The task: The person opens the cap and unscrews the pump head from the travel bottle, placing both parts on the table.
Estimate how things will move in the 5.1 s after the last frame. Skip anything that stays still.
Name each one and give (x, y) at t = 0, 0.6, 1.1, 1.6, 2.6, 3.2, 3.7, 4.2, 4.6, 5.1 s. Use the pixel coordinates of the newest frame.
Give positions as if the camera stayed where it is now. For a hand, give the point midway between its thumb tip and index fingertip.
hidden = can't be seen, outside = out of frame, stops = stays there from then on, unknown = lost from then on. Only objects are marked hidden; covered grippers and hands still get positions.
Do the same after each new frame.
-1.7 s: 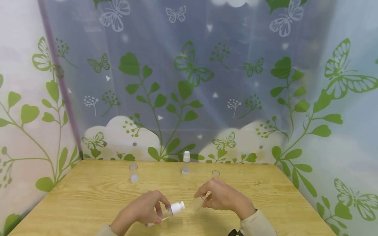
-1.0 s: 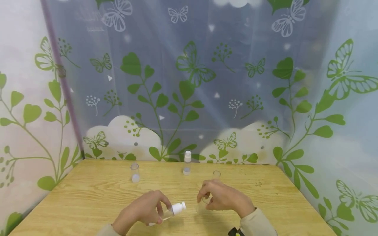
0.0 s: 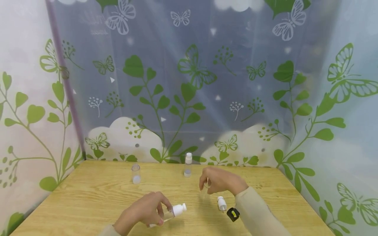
clear plastic cap: (204, 191) (202, 187) (200, 185) (200, 183) (200, 181) stops
right hand: (204, 188) (202, 183) (201, 181) (201, 178) (200, 177) (200, 176) (197, 175) (197, 167) (191, 179) (189, 198)

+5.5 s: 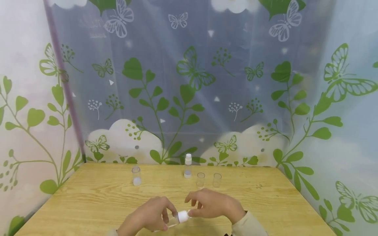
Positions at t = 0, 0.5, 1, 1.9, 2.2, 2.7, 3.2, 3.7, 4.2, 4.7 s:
right hand: (187, 203) (186, 205) (186, 209) (183, 216) (185, 216) (184, 213) (180, 209) (180, 208) (180, 210) (179, 205)

